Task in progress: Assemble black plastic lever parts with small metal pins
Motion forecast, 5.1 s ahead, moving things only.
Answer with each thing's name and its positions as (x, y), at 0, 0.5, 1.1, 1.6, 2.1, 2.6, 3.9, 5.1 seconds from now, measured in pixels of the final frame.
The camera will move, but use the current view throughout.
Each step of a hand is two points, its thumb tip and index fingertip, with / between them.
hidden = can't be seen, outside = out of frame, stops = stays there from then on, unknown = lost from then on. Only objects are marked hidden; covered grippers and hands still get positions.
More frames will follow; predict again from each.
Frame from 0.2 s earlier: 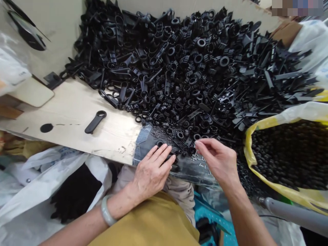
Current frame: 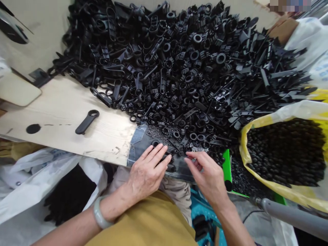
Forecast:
right hand: (188, 157)/(186, 153) (184, 163)/(178, 158) (176, 160)/(168, 158) (169, 156)/(167, 157) (172, 158)/(169, 161) (178, 163)/(173, 155) (183, 170)/(179, 169) (181, 175)/(180, 167)

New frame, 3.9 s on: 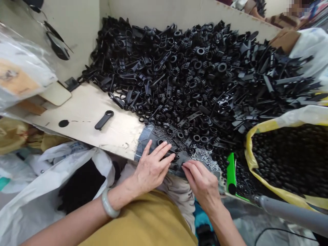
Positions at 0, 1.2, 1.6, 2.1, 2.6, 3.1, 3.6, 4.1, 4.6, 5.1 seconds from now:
gray electric screwdriver: (297, 217) (297, 217) (297, 217) (297, 217) (297, 217) (297, 217) (297, 217) (306, 201) (297, 197) (268, 159)
small black plastic cap: hidden (182, 168) (186, 169) (176, 168) (175, 167) (176, 165) hidden hidden hidden hidden
left hand: (168, 163)/(176, 155) (170, 164)/(176, 155) (169, 164)/(176, 155) (170, 163)/(176, 155) (170, 164)/(176, 155) (169, 164)/(176, 154) (167, 161)/(177, 153) (168, 162)/(180, 153) (171, 159)/(181, 151) (179, 150)/(186, 146)
right hand: (186, 168)/(182, 166) (183, 171)/(183, 164) (187, 169)/(185, 163) (182, 173)/(177, 168) (180, 167)/(178, 167) (179, 168)/(175, 164) (263, 215)/(271, 213) (254, 175)/(267, 176) (247, 170)/(257, 175) (223, 144)/(234, 146)

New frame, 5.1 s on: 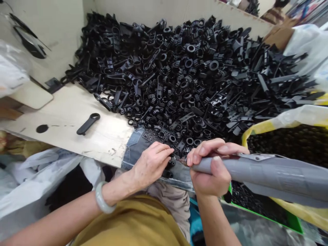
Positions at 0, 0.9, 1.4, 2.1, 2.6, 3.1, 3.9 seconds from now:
gray electric screwdriver: hidden (234, 147) (239, 150) (224, 146) (215, 146) (217, 144) (250, 181)
left hand: (169, 156)/(177, 152) (173, 155)/(174, 156) (172, 156)/(174, 154) (172, 156)/(173, 155) (173, 156)/(172, 156) (172, 156)/(170, 159) (170, 156)/(176, 147)
right hand: (212, 153)/(225, 155) (202, 146)/(213, 145) (203, 147)/(216, 146) (199, 145)/(211, 143) (193, 144)/(205, 143) (181, 141)/(191, 144) (208, 161)/(218, 161)

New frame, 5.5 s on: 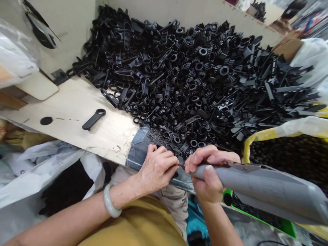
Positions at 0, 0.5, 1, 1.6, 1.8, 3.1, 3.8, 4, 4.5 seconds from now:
gray electric screwdriver: (259, 187) (267, 174) (256, 171) (253, 175) (253, 174) (237, 170) (260, 187) (260, 186) (296, 225)
left hand: (178, 164)/(174, 169) (179, 165)/(176, 164) (178, 165)/(176, 165) (180, 167)/(179, 164) (180, 167)/(177, 167) (178, 167)/(174, 166) (171, 167)/(180, 163) (168, 172)/(175, 171) (181, 183)/(181, 174)
right hand: (205, 163)/(215, 163) (216, 156)/(225, 157) (210, 154)/(217, 153) (207, 158)/(213, 156) (206, 160)/(213, 157) (189, 158)/(198, 159) (218, 166)/(227, 168) (218, 166)/(227, 168) (238, 190)/(247, 190)

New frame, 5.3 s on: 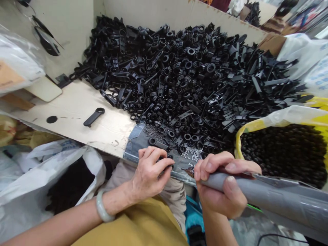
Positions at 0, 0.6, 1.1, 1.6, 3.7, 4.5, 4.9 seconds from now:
gray electric screwdriver: (269, 197) (229, 176) (230, 175) (223, 170) hidden hidden hidden
left hand: (170, 164)/(174, 163) (173, 167)/(174, 166) (174, 167)/(173, 165) (173, 167)/(169, 168) (91, 126)/(104, 123) (142, 148)/(149, 146) (161, 154)/(160, 158)
right hand: (227, 172)/(232, 170) (199, 162)/(205, 161) (197, 163)/(203, 162) (181, 158)/(190, 162) (203, 188)/(202, 178) (164, 123)/(162, 124) (182, 168)/(181, 161)

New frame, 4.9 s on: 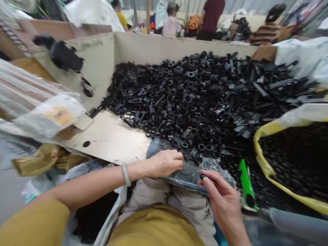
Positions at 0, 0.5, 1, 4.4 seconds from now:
small black plastic cap: (202, 177) (190, 170) (182, 170) (189, 171)
left hand: (180, 167)/(179, 171) (183, 160)/(186, 161) (180, 169)/(182, 169) (190, 173)/(191, 171)
right hand: (204, 179)/(202, 173) (194, 174)/(193, 171) (185, 168)/(186, 169) unknown

